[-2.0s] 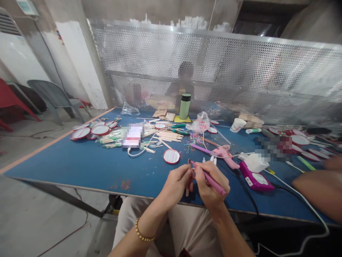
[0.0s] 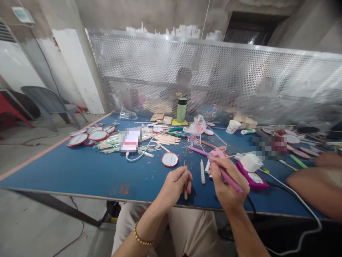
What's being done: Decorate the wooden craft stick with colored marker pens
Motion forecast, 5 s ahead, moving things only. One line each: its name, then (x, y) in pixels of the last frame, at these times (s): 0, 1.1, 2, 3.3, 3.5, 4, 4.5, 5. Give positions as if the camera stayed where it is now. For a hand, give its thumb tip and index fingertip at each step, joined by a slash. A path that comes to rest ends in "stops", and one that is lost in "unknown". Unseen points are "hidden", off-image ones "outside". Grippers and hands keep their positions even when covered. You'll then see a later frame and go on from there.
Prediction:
pink marker pen: (226, 176) (197, 161) stops
white marker with green end: (207, 167) (207, 167) (225, 165) (212, 182) (209, 181) stops
right hand: (213, 164)/(210, 161) (223, 160)/(219, 160) (220, 164)/(220, 166) (199, 172)/(196, 175) (197, 171)/(195, 174) stops

